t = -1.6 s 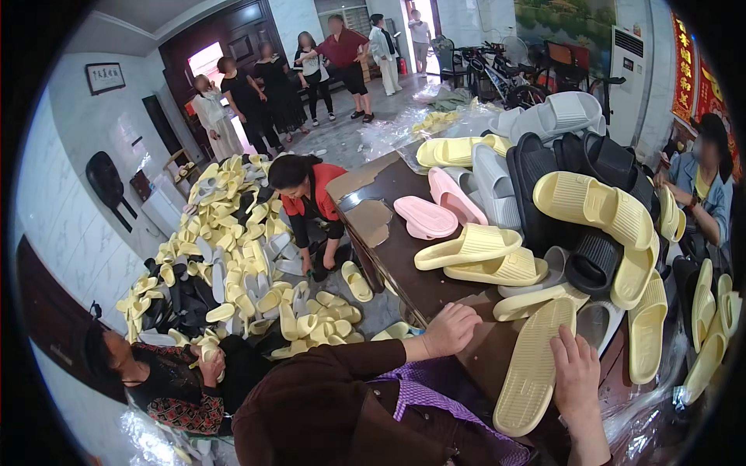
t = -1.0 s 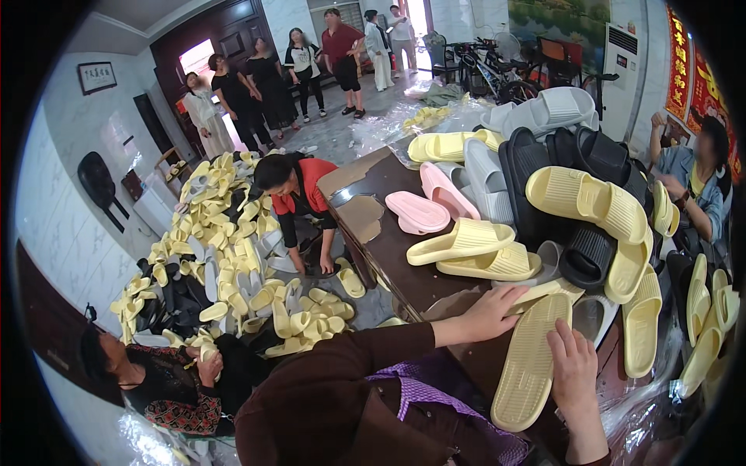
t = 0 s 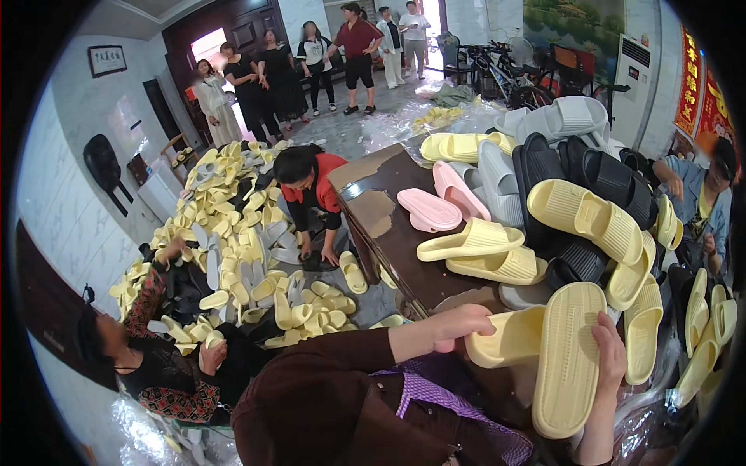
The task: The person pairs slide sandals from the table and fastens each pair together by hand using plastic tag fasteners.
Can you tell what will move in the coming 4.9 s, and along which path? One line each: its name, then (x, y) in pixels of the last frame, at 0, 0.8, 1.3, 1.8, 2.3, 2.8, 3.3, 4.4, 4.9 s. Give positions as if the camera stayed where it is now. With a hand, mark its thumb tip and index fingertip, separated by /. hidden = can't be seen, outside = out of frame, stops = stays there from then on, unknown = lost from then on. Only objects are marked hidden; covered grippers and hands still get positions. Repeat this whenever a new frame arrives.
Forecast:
yellow slide sandal: (569, 359) (601, 361) (534, 344) (520, 344) (528, 341) (524, 337) (536, 317) (527, 302) (518, 302)
yellow slide sandal: (511, 337) (532, 372) (556, 392) (548, 392) (564, 380) (555, 384) (548, 367) (541, 355) (541, 355)
left hand: (490, 331)/(497, 326) (509, 378)/(523, 362) (537, 378)/(544, 373) (511, 379)/(519, 367) (522, 330)/(530, 317) (527, 316)/(530, 310) (532, 302)/(538, 288) (493, 299)/(511, 271) (520, 233)/(520, 214)
right hand: (590, 345)/(596, 332) (622, 342)/(629, 322) (561, 325)/(556, 309) (552, 337)/(549, 323) (597, 376)/(614, 353) (574, 387)/(599, 361) (567, 375)/(597, 340) (637, 302)/(640, 292) (619, 239)/(630, 236)

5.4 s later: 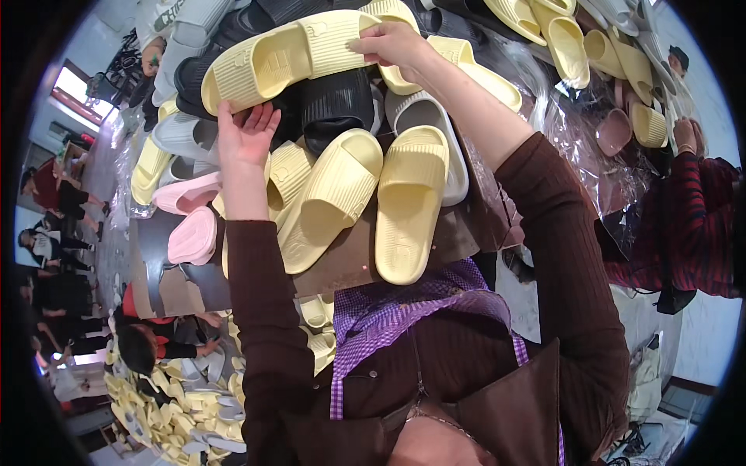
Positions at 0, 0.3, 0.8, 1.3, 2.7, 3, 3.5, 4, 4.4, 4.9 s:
yellow slide sandal: (256, 70) (259, 47) (341, 46) (288, 55) (396, 168) (398, 170) (386, 162) stops
yellow slide sandal: (340, 41) (368, 34) (440, 65) (489, 66) (450, 160) stops
left hand: (225, 100)/(244, 102) (207, 78)/(231, 68) (279, 62)/(305, 50) (197, 74)/(216, 61) (402, 184)/(379, 141) (388, 193)/(361, 151) (434, 149)/(424, 106) (495, 71)/(496, 66) (504, 86)/(505, 80) (493, 52)/(498, 58)
right hand: (348, 46)/(354, 44) (378, 36)/(387, 40) (458, 72)/(458, 69) (550, 64)/(544, 54) (533, 78)/(532, 71) (522, 61)/(521, 58) outside (501, 95)/(501, 95) (501, 90)/(497, 90) (510, 86)/(510, 86)

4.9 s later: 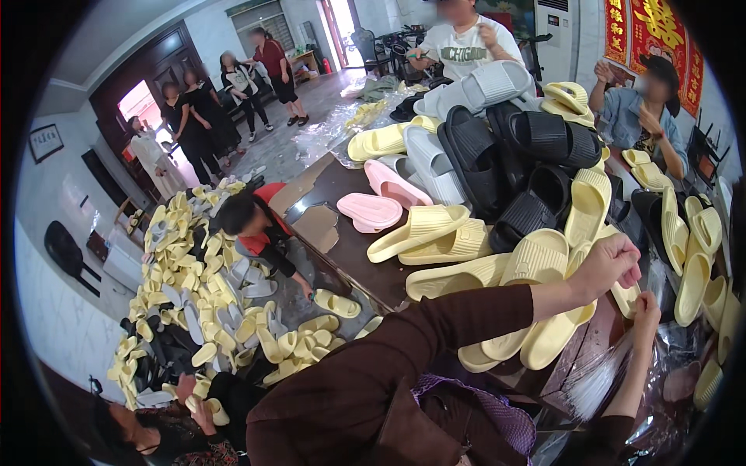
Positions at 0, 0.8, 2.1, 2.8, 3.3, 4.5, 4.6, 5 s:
yellow slide sandal: (528, 277) (528, 277) (528, 277) (528, 277) (528, 277) (528, 277) (528, 277) (510, 318)
yellow slide sandal: (559, 323) (559, 323) (574, 296) (575, 301) (573, 310) (563, 328) stops
thin plastic tag fastener: (639, 277) (518, 250) (579, 313) (591, 287) (598, 271) hidden hidden hidden
left hand: (635, 256)/(636, 262) (525, 286)/(530, 295) (578, 314)/(582, 321) (586, 306)/(589, 303) (569, 336)/(577, 330) (459, 338)/(456, 354) (460, 335)/(458, 348) (496, 321)/(497, 330)
right hand: (639, 300)/(639, 300) (649, 299)/(650, 295) (600, 265)/(593, 265) (590, 262)/(594, 256) (606, 257)/(614, 245) (603, 277)/(610, 263) (603, 281)/(610, 265) (594, 286)/(593, 276)

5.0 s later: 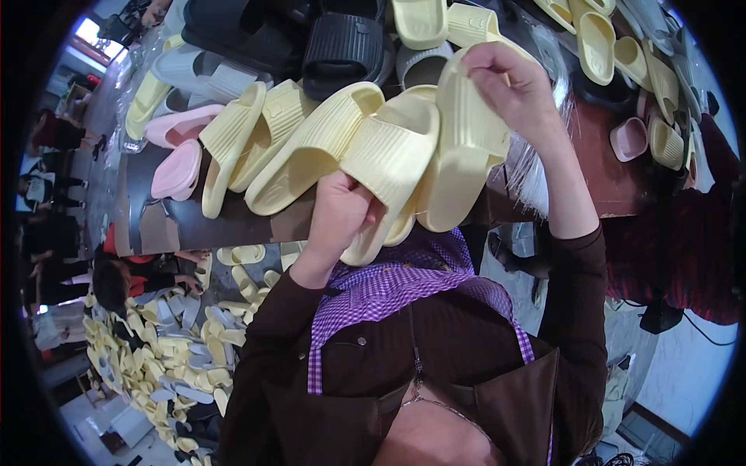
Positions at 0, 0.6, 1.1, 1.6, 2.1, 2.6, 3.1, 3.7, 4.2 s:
yellow slide sandal: (390, 165) (394, 158) (391, 161) (406, 164) stops
yellow slide sandal: (462, 140) (463, 171) stops
thin plastic tag fastener: hidden hidden hidden (414, 64) (431, 61) (434, 64) (442, 72) (442, 74) (448, 76)
left hand: (378, 176)/(387, 185) (387, 168)/(393, 168) (387, 166)/(394, 159) (359, 175)/(370, 164) (415, 66)/(421, 64) (418, 66)/(433, 66) (431, 73)/(442, 68) (433, 75)/(441, 66) (439, 82)/(445, 74)
right hand: (477, 72)/(469, 61) (421, 81)/(411, 75) (388, 106)/(380, 105) (427, 59)/(420, 57) (455, 55)/(449, 50) (456, 77)/(457, 72) (461, 84)/(462, 79) stops

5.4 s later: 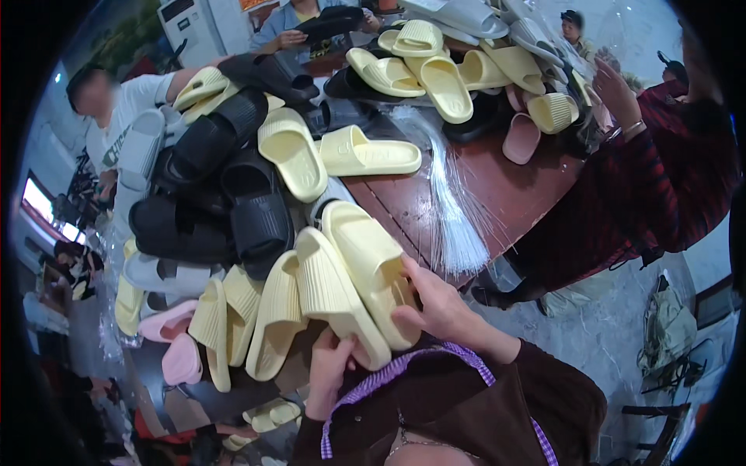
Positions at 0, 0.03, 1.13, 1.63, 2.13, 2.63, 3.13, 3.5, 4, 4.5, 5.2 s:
yellow slide sandal: (275, 315) (275, 315) (275, 315) (275, 315) (275, 315) (265, 245) (294, 93) outside hidden hidden hidden
yellow slide sandal: hidden hidden (383, 337) (383, 337) (383, 337) (363, 233) (422, 104) hidden hidden hidden hidden
yellow slide sandal: (338, 297) (339, 294) (293, 264) (273, 292) (339, 301) (312, 241) (365, 126) outside hidden hidden hidden
yellow slide sandal: (371, 270) (370, 267) (338, 229) (341, 217) (360, 236) (396, 187) (448, 40) outside hidden hidden hidden
thin plastic tag fastener: hidden hidden hidden (278, 213) (301, 222) hidden hidden hidden hidden hidden hidden
left hand: (353, 341)/(343, 328) (353, 338)/(345, 325) (307, 296)/(297, 275) (284, 324)/(275, 311) (340, 319)/(327, 299) (320, 278)/(311, 242) (355, 161)/(335, 136) (391, 26)/outside (301, 137)/(297, 117) (451, 78)/(479, 31) (467, 36)/(478, 8)
right hand: (401, 318)/(403, 269) (398, 316)/(401, 267) (373, 312)/(367, 251) (379, 281)/(372, 234) (384, 303)/(378, 263) (400, 249)/(393, 208) (402, 192)/(389, 152) (429, 3)/(430, 3) outside outside (511, 41)/(505, 4)

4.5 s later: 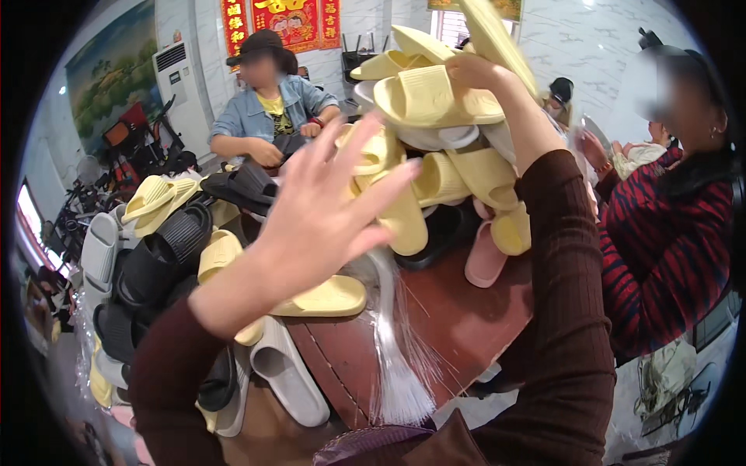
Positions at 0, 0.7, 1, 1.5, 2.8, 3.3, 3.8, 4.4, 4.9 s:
left hand: (378, 232)/(409, 166) (418, 139)/(432, 99) (386, 132)/(374, 89) (270, 157)/(260, 141) unknown
right hand: (452, 78)/(442, 78) (473, 137)/(466, 87) (450, 149)/(428, 113) (457, 39)/(460, 22) unknown

